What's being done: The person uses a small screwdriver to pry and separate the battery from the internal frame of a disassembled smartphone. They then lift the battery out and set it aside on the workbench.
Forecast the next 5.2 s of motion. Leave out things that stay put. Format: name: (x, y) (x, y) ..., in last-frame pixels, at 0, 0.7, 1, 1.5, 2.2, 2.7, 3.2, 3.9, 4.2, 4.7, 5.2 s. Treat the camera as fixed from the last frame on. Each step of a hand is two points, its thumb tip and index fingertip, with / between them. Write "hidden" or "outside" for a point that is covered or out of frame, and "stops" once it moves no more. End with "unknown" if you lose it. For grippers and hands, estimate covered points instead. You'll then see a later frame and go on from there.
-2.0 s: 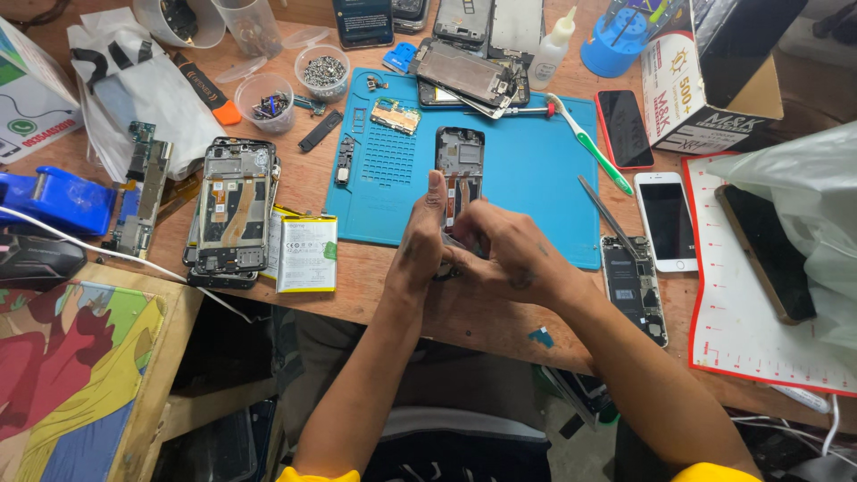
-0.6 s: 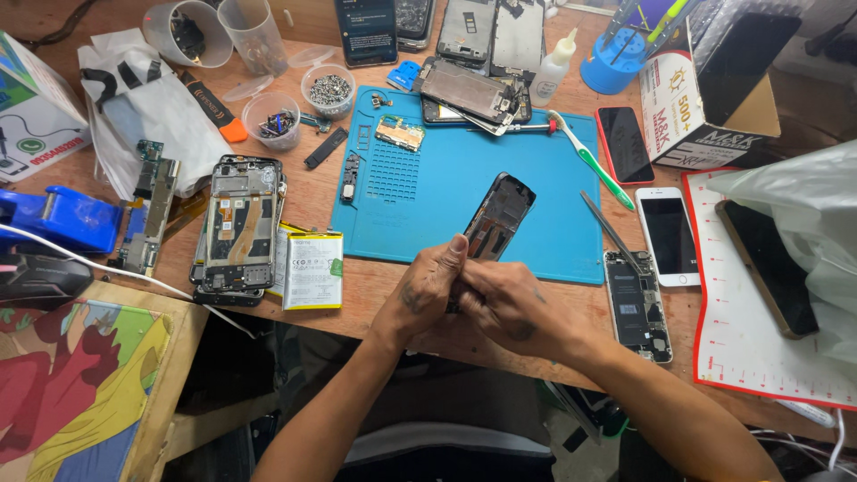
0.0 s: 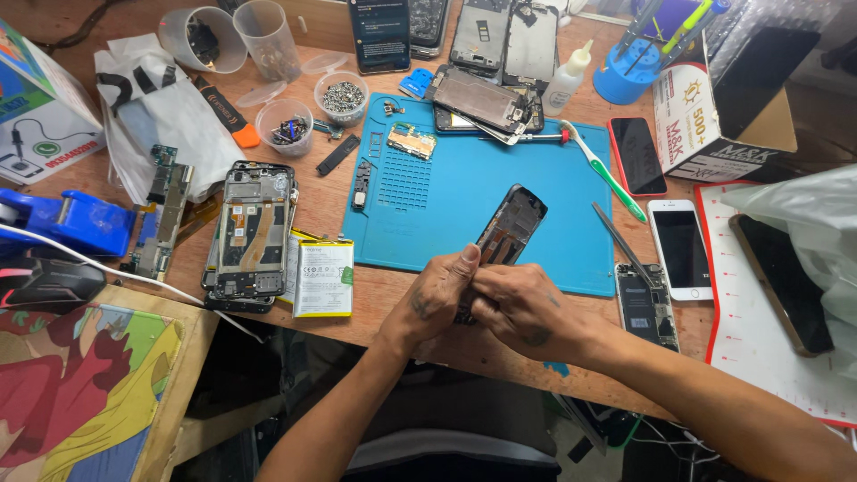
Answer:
disassembled black smartphone frame: (499, 248) (506, 250) (508, 252) (495, 245) (481, 237) (483, 242) (469, 238) (477, 256) (478, 265) (477, 266) (480, 280)
left hand: (470, 247)/(483, 286) (478, 252)/(493, 288) (478, 252)/(487, 288) (459, 241)/(495, 274) (439, 247)/(491, 257) (466, 252)/(493, 268) (463, 247)/(487, 257) (459, 272)/(475, 285) (462, 280)/(486, 286) (464, 276)/(486, 286) (445, 273)/(485, 293)
right hand: (481, 303)/(468, 291) (485, 305)/(494, 303) (485, 306)/(509, 302) (495, 283)/(511, 280) (458, 282)/(472, 271) (477, 285)/(462, 282) (464, 288)/(462, 278) (472, 317)/(482, 302) (477, 315)/(484, 306) (479, 314)/(493, 310) (519, 308)/(534, 312)

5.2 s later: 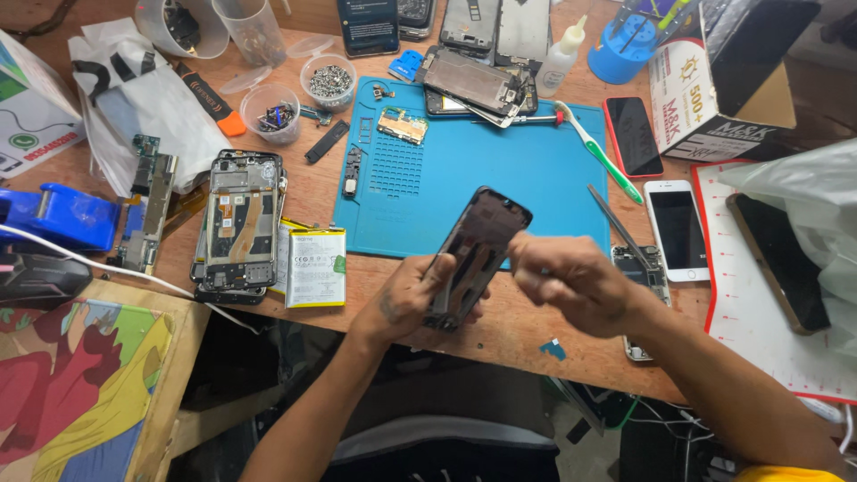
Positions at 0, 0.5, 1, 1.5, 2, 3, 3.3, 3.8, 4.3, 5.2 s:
disassembled black smartphone frame: (475, 258) (451, 225) (458, 222) (454, 219) (459, 219) (457, 223) (478, 227) (485, 249) (497, 257) (474, 239)
left hand: (439, 251)/(481, 273) (435, 237)/(468, 250) (455, 245)/(476, 235) (457, 245)/(476, 220) (466, 248)/(472, 215) (463, 245)/(478, 234) (485, 250)/(485, 225) (491, 289)/(489, 262) (478, 296)/(477, 303) (476, 272)/(480, 266)
right hand: (515, 285)/(530, 289) (446, 315)/(473, 276) (456, 269)/(467, 263) (456, 285)/(457, 245) (457, 288)/(449, 269) (460, 294)/(464, 262) (479, 278)/(476, 273) (480, 309)/(473, 301) (499, 300)/(489, 307) (480, 276)/(487, 250)

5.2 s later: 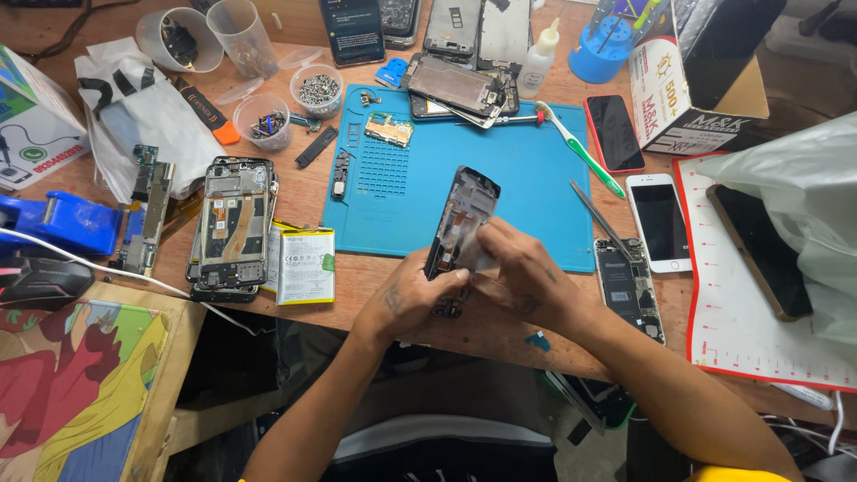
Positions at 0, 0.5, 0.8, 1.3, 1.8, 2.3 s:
left hand: (463, 273)/(469, 268) (450, 284)/(471, 283) (449, 285)/(471, 284) (448, 287)/(469, 284) (456, 271)/(467, 266) (455, 261)/(466, 273)
right hand: (467, 277)/(473, 252) (462, 261)/(474, 249) (462, 259)/(469, 252) (480, 247)/(482, 242) (466, 277)/(460, 228) (476, 237)/(477, 232)

